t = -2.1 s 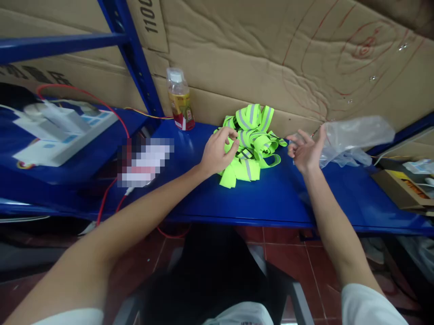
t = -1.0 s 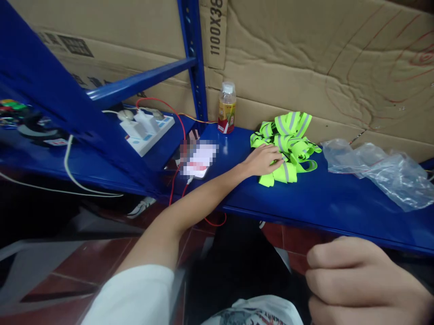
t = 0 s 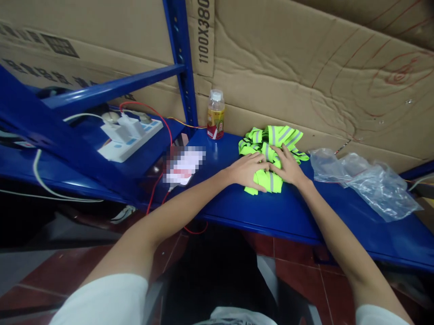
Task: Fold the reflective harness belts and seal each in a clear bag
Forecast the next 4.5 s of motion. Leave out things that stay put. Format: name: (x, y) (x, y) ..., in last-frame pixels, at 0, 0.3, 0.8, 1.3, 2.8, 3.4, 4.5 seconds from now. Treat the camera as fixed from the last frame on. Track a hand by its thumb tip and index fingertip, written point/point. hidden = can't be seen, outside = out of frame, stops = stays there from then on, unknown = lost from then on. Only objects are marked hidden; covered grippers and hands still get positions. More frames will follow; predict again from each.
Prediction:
neon green reflective harness belt: (266, 176) (267, 174) (265, 173) (267, 168) (267, 167) (259, 169) (261, 171)
left hand: (265, 189)/(267, 173) (262, 185)/(264, 169) (260, 185)/(262, 164) (260, 178)/(268, 165) (263, 168)/(264, 161) (254, 145)/(252, 149) (263, 155)/(261, 151)
right hand: (267, 163)/(270, 146) (272, 166)/(274, 147) (273, 169)/(276, 149) (285, 160)/(281, 148) (268, 177)/(274, 158) (264, 182)/(263, 162) (265, 181)/(266, 161)

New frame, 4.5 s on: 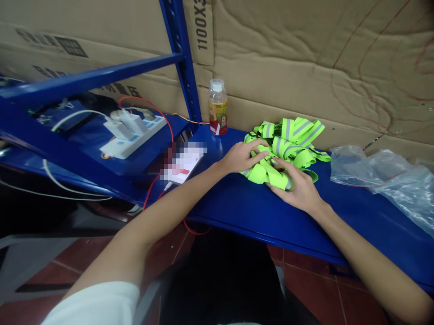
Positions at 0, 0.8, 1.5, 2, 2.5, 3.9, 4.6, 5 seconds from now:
neon green reflective harness belt: (267, 171) (267, 171) (271, 170) (268, 172) (266, 167) (269, 172) (266, 170) (267, 181)
left hand: (269, 153)/(268, 148) (270, 156)/(257, 161) (269, 177)/(266, 163) (262, 146)/(251, 158) (265, 173)/(269, 151) (263, 139)/(261, 154) (266, 150)/(248, 158) (271, 164)/(259, 152)
right hand: (271, 183)/(272, 160) (267, 187)/(270, 164) (275, 180)/(278, 173) (272, 179)/(278, 155) (267, 187)/(268, 168) (282, 167)/(287, 153) (269, 185)/(272, 161) (281, 174)/(284, 155)

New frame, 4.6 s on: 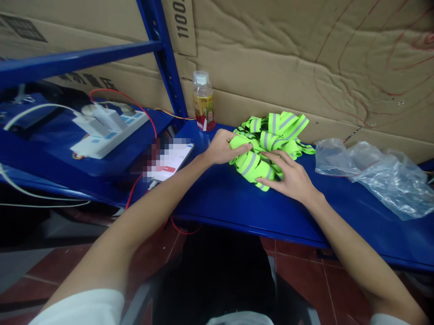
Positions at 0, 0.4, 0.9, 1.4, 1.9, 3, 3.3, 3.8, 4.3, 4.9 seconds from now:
neon green reflective harness belt: (254, 164) (254, 175) (270, 176) (299, 130) (332, 112) (252, 172) (258, 182) (257, 197) (251, 198) (246, 202)
left hand: (253, 145)/(236, 154) (258, 159)/(246, 147) (267, 174)/(265, 135) (247, 127)/(239, 150) (245, 126)/(246, 154) (256, 113)/(241, 141) (235, 200)/(229, 185) (198, 206)/(202, 186) (191, 184)/(192, 171) (186, 189)/(182, 186)
right hand: (257, 180)/(259, 155) (267, 168)/(270, 149) (291, 151)/(288, 152) (359, 10)/(345, 35) unknown

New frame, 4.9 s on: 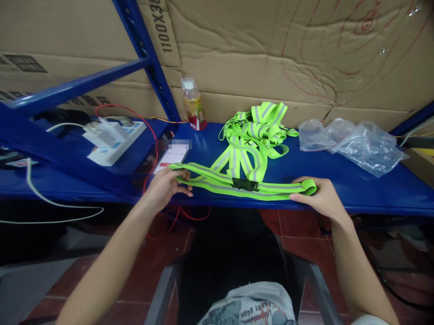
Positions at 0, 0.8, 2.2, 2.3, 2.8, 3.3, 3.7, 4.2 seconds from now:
neon green reflective harness belt: (241, 179) (245, 179) (256, 179) (257, 180) stops
left hand: (191, 173)/(187, 174) (186, 175)/(192, 167) (260, 203)/(262, 189) (260, 203)/(263, 188) (258, 204)/(256, 187) (268, 186)/(269, 172) (245, 193)/(251, 189) (252, 197)/(255, 181)
right hand: (287, 196)/(294, 190) (306, 182)/(312, 184) (257, 204)/(268, 175) (258, 204)/(268, 176) (265, 203)/(269, 177) (265, 203)/(271, 173) (269, 200)/(270, 181) (268, 200)/(266, 180)

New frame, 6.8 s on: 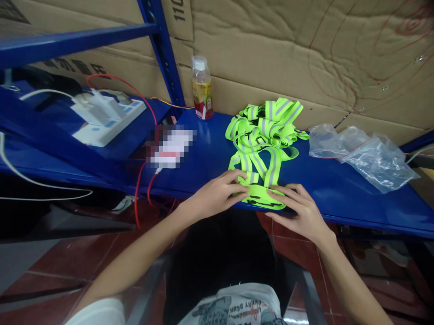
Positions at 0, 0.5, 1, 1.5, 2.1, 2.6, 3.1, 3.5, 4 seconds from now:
neon green reflective harness belt: (259, 187) (254, 201) (270, 319) (293, 304) (258, 237) (249, 178) (239, 176) (247, 167) (246, 174)
left hand: (248, 198)/(250, 193) (249, 221)/(256, 209) outside/(261, 318) (275, 284)/(293, 292) (250, 227)/(277, 192) (250, 166)/(242, 160) (236, 156)/(235, 151) (244, 149)/(238, 142) (244, 155)/(238, 147)
right hand: (271, 210)/(266, 193) (268, 226)/(266, 213) unknown

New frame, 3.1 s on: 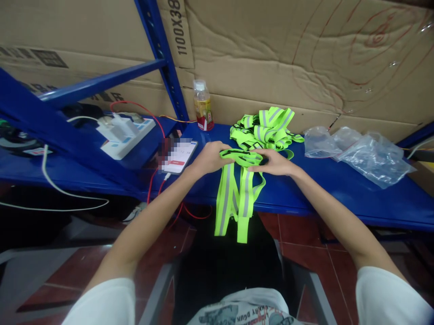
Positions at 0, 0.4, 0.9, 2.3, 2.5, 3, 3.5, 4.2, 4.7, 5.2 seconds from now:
neon green reflective harness belt: (239, 179) (244, 169) (241, 174) (233, 179) (233, 179) (232, 180) (232, 180) (232, 181) (232, 180) (234, 175)
left hand: (235, 160)/(234, 157) (239, 152)/(235, 148) (237, 157)/(233, 151) (229, 162)/(233, 155) (225, 163)/(233, 155) (228, 167)/(233, 158) (229, 167)/(232, 165) (227, 163)/(229, 158) (226, 169)/(227, 167) (228, 164)/(234, 153)
right hand: (249, 171)/(246, 158) (265, 179)/(253, 161) (257, 213)/(253, 192) (244, 165)/(246, 160) (246, 166)/(246, 164) (245, 168)/(250, 166) (245, 163)/(248, 161) (247, 169)/(245, 160) (244, 168)/(248, 173) (247, 167)/(249, 161)

